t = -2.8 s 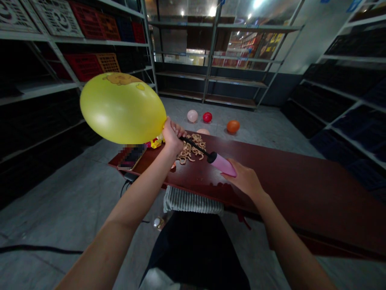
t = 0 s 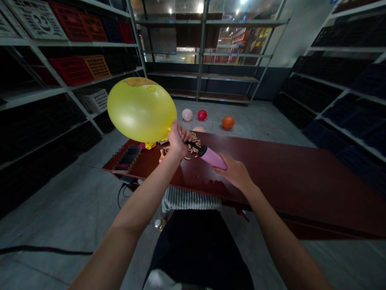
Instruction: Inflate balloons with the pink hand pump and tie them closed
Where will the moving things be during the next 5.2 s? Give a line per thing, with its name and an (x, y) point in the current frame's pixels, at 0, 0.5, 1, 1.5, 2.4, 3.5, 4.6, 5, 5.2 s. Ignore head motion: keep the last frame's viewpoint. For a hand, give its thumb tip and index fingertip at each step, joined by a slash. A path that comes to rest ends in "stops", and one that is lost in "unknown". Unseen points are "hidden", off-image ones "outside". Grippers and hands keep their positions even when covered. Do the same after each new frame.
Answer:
yellow balloon with cartoon print: (142, 110) (107, 110) (127, 114) (120, 115) (125, 118) (183, 110) (210, 121) (211, 110) (223, 109)
pink hand pump: (209, 155) (217, 159) (198, 151) (196, 157) (201, 155) (208, 165) stops
left hand: (174, 115)/(178, 134) (159, 112)/(163, 128) (169, 122)/(173, 136) (162, 123)/(169, 139) (165, 119)/(171, 136) (194, 142)/(193, 147) (204, 157)/(201, 157) (191, 140)/(192, 145) (181, 139)/(181, 141)
right hand: (212, 167)/(215, 154) (223, 170)/(224, 158) (202, 162)/(207, 153) (199, 168)/(202, 156) (205, 164)/(208, 155) (196, 165)/(191, 153) (205, 152)/(201, 154) (207, 140)/(204, 142) (208, 132)/(206, 134)

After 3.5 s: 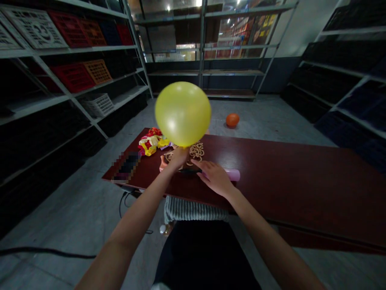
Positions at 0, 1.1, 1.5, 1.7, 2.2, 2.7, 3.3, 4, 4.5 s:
yellow balloon with cartoon print: (183, 114) (212, 124) (213, 111) (227, 110) (231, 112) (239, 111) (238, 114) (216, 98) (218, 110)
beige elastic tie: hidden hidden hidden hidden hidden (203, 129) (220, 131) (204, 105) (201, 106)
left hand: (196, 147)/(195, 153) (208, 164)/(203, 164) (192, 146)/(194, 151) (182, 145)/(182, 146) (194, 144)/(192, 144) (205, 128)/(203, 126) (226, 121)/(229, 119) (216, 117)/(223, 106) (212, 105)/(215, 110)
right hand: (199, 172)/(193, 160) (208, 158)/(204, 160) (210, 145)/(207, 147) (211, 135)/(209, 137) (215, 137)/(213, 139) (220, 134)/(217, 135) (228, 129)/(226, 131) (212, 116)/(214, 113) (215, 110)/(208, 110)

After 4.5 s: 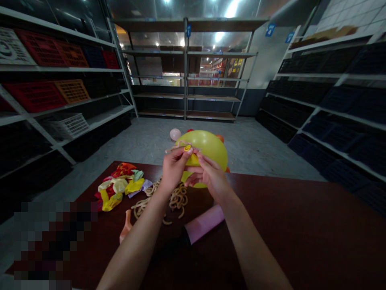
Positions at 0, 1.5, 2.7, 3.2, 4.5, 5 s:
yellow balloon with cartoon print: (202, 154) (204, 149) (205, 137) (196, 123) (215, 134) (217, 130)
beige elastic tie: (179, 148) (191, 158) (196, 158) (208, 162) (214, 171) (212, 173)
left hand: (194, 149)/(198, 153) (184, 143)/(188, 145) (189, 145)/(192, 147) (203, 153)/(208, 153) (207, 171)/(214, 166) (207, 167)/(207, 168)
right hand: (197, 157)/(190, 152) (195, 168)/(199, 178) (203, 162)/(202, 165) (209, 153)/(212, 155) (210, 164)/(213, 177) (209, 165)/(207, 172)

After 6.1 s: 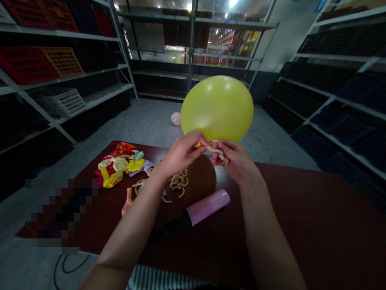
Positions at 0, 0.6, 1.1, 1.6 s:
yellow balloon with cartoon print: (217, 111) (219, 110) (222, 115) (219, 120)
beige elastic tie: (218, 152) (214, 152) (206, 144) (220, 137)
left hand: (209, 148)/(207, 149) (215, 144)/(210, 145) (204, 127)/(204, 137) (213, 138)/(205, 132)
right hand: (217, 143)/(212, 146) (206, 149)/(206, 149) (202, 146)/(202, 152) (218, 135)/(217, 145)

